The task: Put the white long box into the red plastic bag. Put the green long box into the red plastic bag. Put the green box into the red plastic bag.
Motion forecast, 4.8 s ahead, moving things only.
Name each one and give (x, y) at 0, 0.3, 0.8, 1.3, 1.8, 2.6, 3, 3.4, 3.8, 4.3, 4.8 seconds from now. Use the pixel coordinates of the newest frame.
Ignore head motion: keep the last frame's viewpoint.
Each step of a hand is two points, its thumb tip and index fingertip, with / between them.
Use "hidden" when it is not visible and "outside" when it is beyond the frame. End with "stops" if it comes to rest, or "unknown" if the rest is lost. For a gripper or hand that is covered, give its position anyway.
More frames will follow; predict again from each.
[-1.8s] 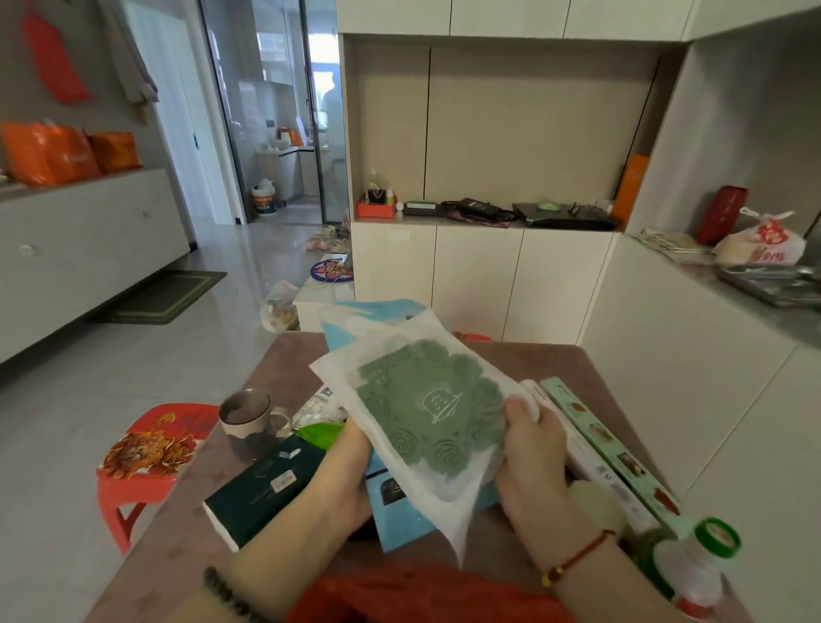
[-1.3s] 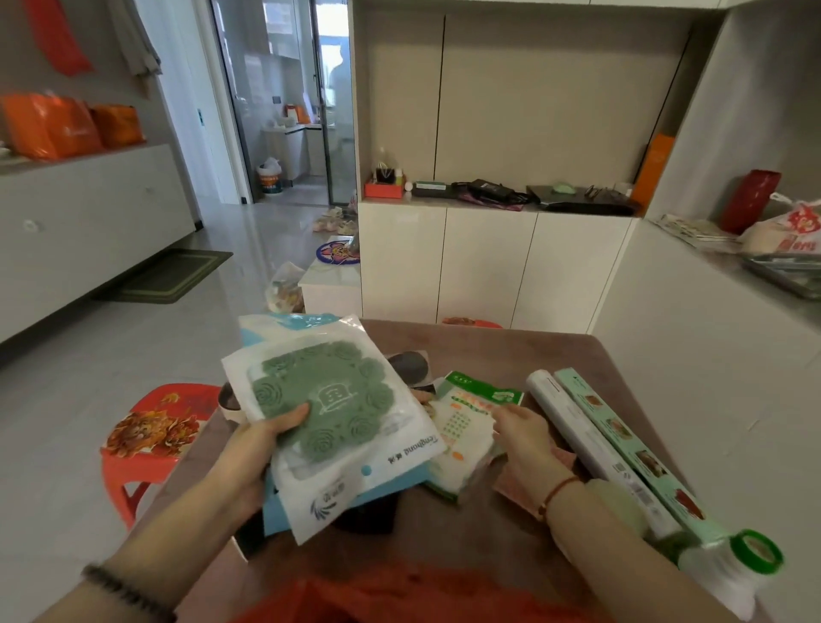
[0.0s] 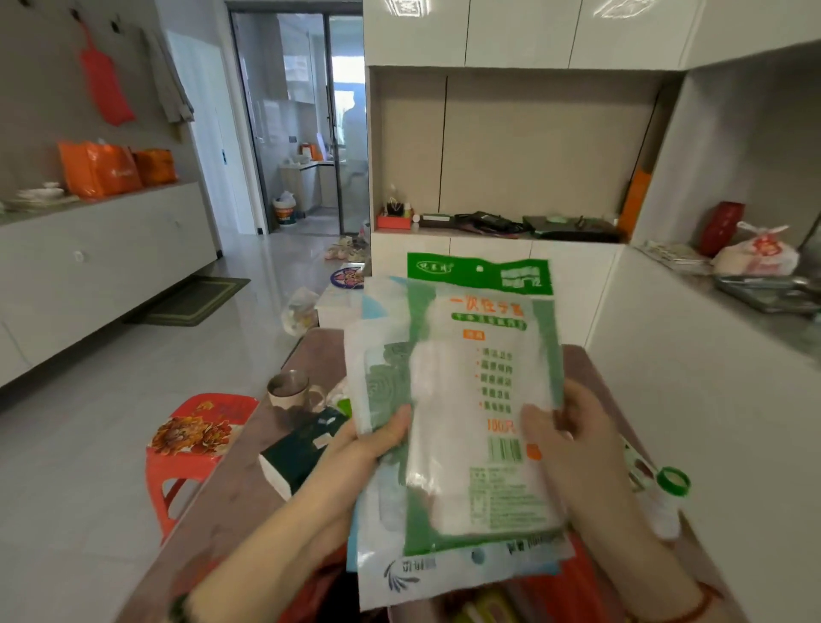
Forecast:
blue disposable glove packet: (359, 514) outside (367, 516) (400, 608) outside outside stops
white packet with green silicone mat: (385, 443) (401, 583) (371, 597) outside outside outside stops
green and white glove packet: (481, 398) (501, 528) outside outside hidden hidden hidden hidden hidden hidden hidden
red plastic bag: (552, 591) (552, 591) outside outside outside outside (451, 521) (451, 521) (451, 521) outside outside
pale green mug with gold handle: (574, 481) (574, 481) (574, 481) (574, 481) (574, 481) (574, 481) (564, 486) (538, 424) (515, 500) outside (525, 570)
left hand: (410, 420)/(429, 411) (407, 468)/(466, 517) (263, 583)/(235, 567) (274, 540)/(277, 545) (263, 501)/(264, 527) (413, 519)/(397, 447) (487, 469)/(473, 439) (520, 434)/(493, 403) (464, 462)/(486, 473) (470, 534)/(467, 573) (488, 549)/(492, 552)
right hand: (516, 405)/(532, 378) (535, 616)/(487, 547) outside outside outside (482, 576)/(468, 546) (535, 483)/(575, 438) (509, 449)/(562, 384) (478, 550)/(519, 458) (548, 543)/(532, 520) (591, 501)/(575, 492)

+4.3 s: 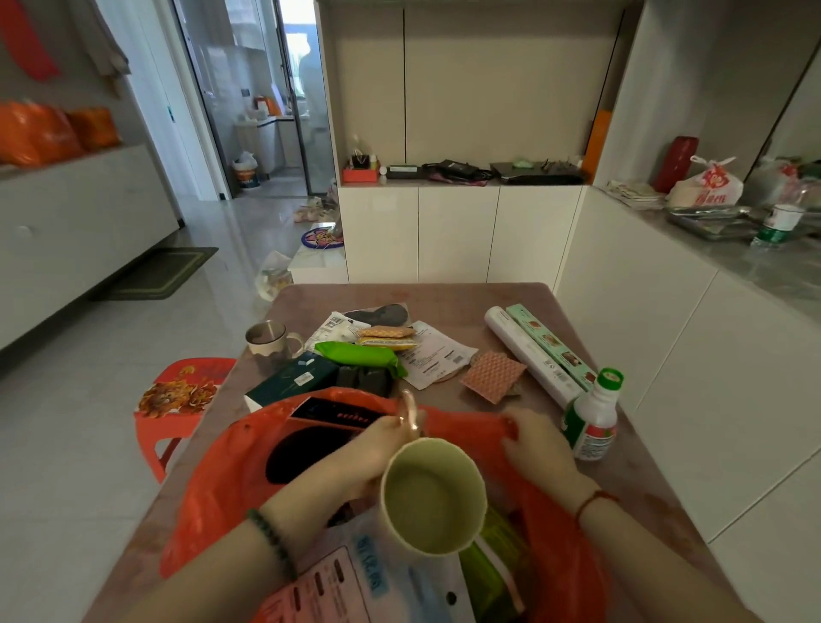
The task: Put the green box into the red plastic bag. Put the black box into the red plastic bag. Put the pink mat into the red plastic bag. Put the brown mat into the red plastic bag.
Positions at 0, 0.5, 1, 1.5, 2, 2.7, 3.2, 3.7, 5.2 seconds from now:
red plastic bag: (385, 527) (403, 504) (395, 515) (395, 515) (395, 515) (368, 580) (365, 567) (384, 547) (404, 414)
pale green mug with gold handle: (432, 498) (482, 454) (425, 424) stops
white bottle with green cap: (593, 416) (593, 416) (593, 416) (593, 418) (632, 305) (422, 470) (456, 463) stops
left hand: (431, 424)/(428, 450) (451, 440)/(456, 445) (417, 407)/(427, 404) (314, 405)/(317, 364) (291, 437)/(274, 390) (255, 425)/(261, 438) (258, 417)/(255, 442) (254, 419)/(256, 435) (332, 408)/(320, 391)
right hand: (502, 432)/(489, 418) (535, 393)/(521, 385) (590, 374)/(605, 340) (587, 397)/(606, 370) (663, 284)/(696, 255) (396, 509)/(380, 484) (400, 497)/(380, 451) (542, 440)/(541, 431) (527, 400)/(554, 386)

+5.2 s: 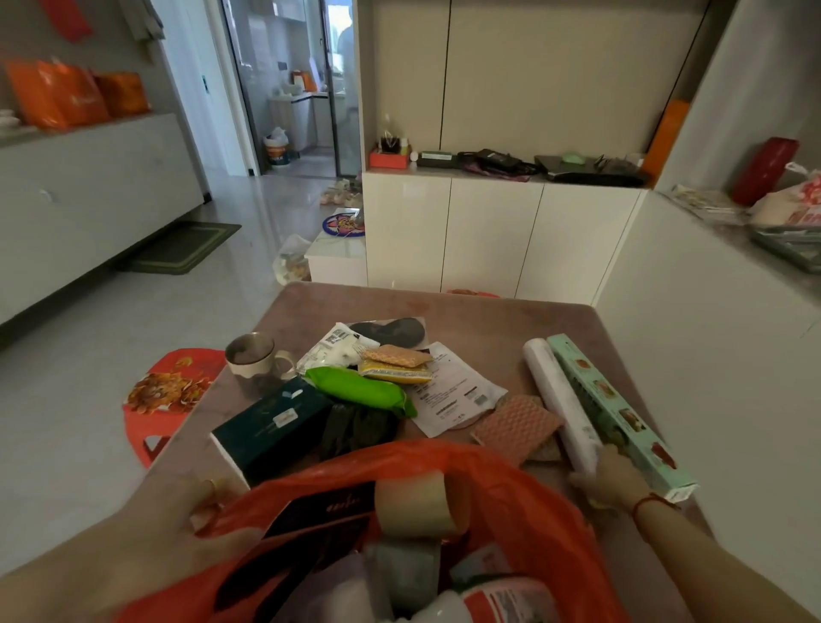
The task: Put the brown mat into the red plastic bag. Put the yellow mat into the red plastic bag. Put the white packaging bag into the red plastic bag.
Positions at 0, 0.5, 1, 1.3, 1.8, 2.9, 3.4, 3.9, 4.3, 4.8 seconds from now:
red plastic bag: (398, 546) outside outside outside outside outside outside (311, 553) stops
long white roll of cling wrap: (564, 407) (529, 513) outside outside outside outside stops
dark green tissue box: (272, 429) (272, 429) (272, 429) (272, 429) (272, 429) (272, 429) (272, 429) (272, 429) (281, 420) (254, 386)
left hand: (284, 540)/(279, 489) (207, 532)/(217, 524) (214, 509)/(191, 567) (191, 534)/(180, 569) (197, 533)/(197, 533) (262, 523)/(258, 520) unknown

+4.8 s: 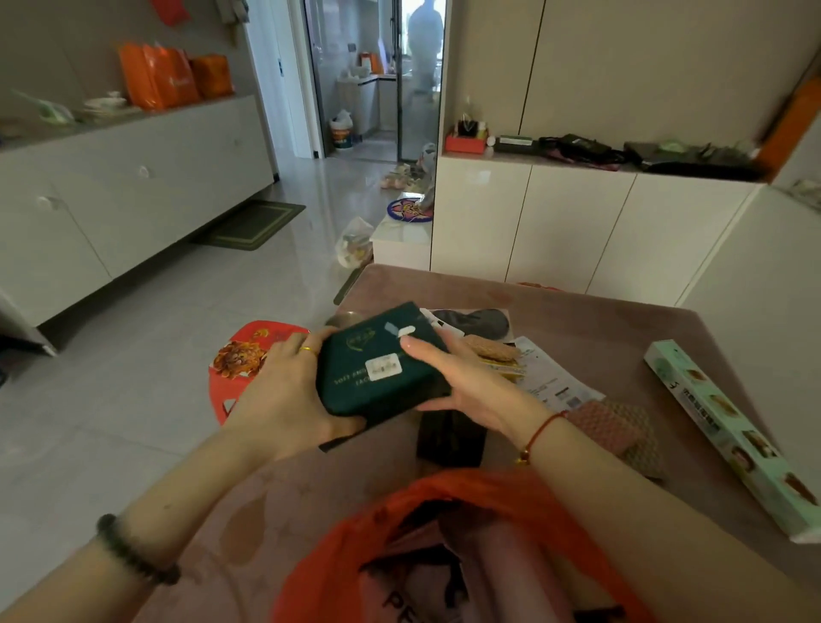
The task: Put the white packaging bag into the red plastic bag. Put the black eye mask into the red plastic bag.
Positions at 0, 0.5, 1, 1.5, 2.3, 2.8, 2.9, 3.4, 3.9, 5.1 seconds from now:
red plastic bag: (455, 559) outside outside (489, 551) (489, 551) (489, 551) (489, 551) (489, 551) (489, 551) outside
dark green tissue box: (378, 366) outside (436, 588) (422, 576) stops
black roll of trash bags: (452, 438) (452, 438) (452, 438) (452, 438) (432, 419) (377, 415) (375, 411) (521, 421) outside outside
bright green wet wipes pack: (453, 381) (453, 381) (453, 381) (453, 381) (453, 381) (443, 408) (452, 418) (613, 332) outside outside
left hand: (373, 427)/(346, 327) (418, 554)/(404, 477) (406, 494)/(382, 504) (384, 455)/(366, 516) (442, 399)/(434, 418) (356, 391)/(372, 399) (353, 386)/(373, 393) (461, 445)/(507, 364) outside/(717, 615) (541, 470)/(522, 493)

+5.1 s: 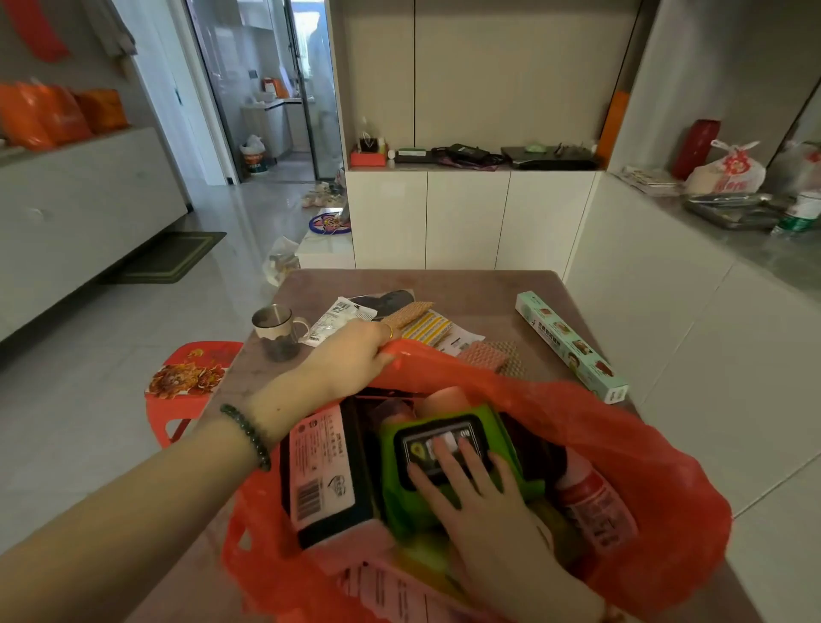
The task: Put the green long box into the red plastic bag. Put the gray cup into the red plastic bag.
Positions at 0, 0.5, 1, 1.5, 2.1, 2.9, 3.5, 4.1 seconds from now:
red plastic bag: (475, 495) (463, 460) (447, 427) stops
bright green wet wipes pack: (449, 462) (445, 482) stops
pink scouring mat: (481, 356) (481, 356) (466, 368) (428, 339) (405, 357) (359, 364) stops
brown scouring mat: (509, 361) (509, 361) (509, 361) (502, 361) (405, 314) (351, 329) (343, 332) (339, 330)
orange-yellow scouring mat: (407, 313) (407, 313) (407, 313) (407, 313) (407, 307) (406, 297) (369, 328) (366, 328)
yellow striped scouring mat: (426, 330) (426, 330) (426, 330) (426, 330) (426, 330) (426, 330) (439, 329) (438, 311)
left hand: (394, 350)/(384, 365) (414, 359)/(369, 371) (436, 323)/(430, 330) (434, 333)/(425, 337) (407, 313)/(408, 330) (358, 324)/(352, 343) (370, 320)/(359, 338) (368, 319)/(354, 339)
right hand: (429, 583)/(409, 468) (485, 298)/(487, 281) (466, 373)/(482, 348) (490, 353)/(523, 340) (407, 300)/(413, 298) (411, 296)/(410, 275) (435, 315)/(469, 306) (438, 304)/(443, 306)

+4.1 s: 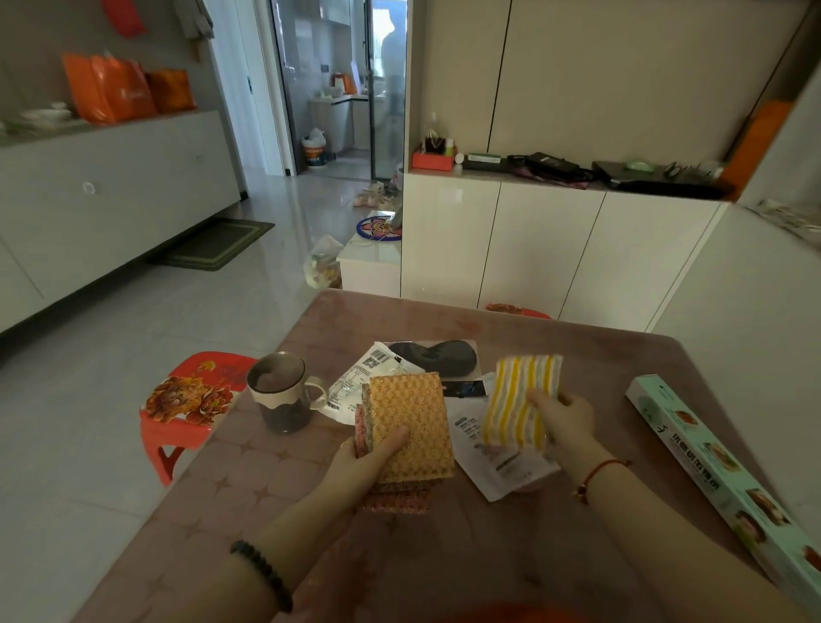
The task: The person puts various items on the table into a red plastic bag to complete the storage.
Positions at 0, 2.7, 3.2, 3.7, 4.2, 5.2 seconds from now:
red plastic bag: (513, 614) hidden hidden outside outside hidden
flat white printed packet: (498, 452) (498, 452) (498, 452) (498, 452) (498, 452) (542, 380)
small white pouch with colorful front: (359, 382) (359, 382) (359, 382) (359, 382) (359, 382) (409, 410)

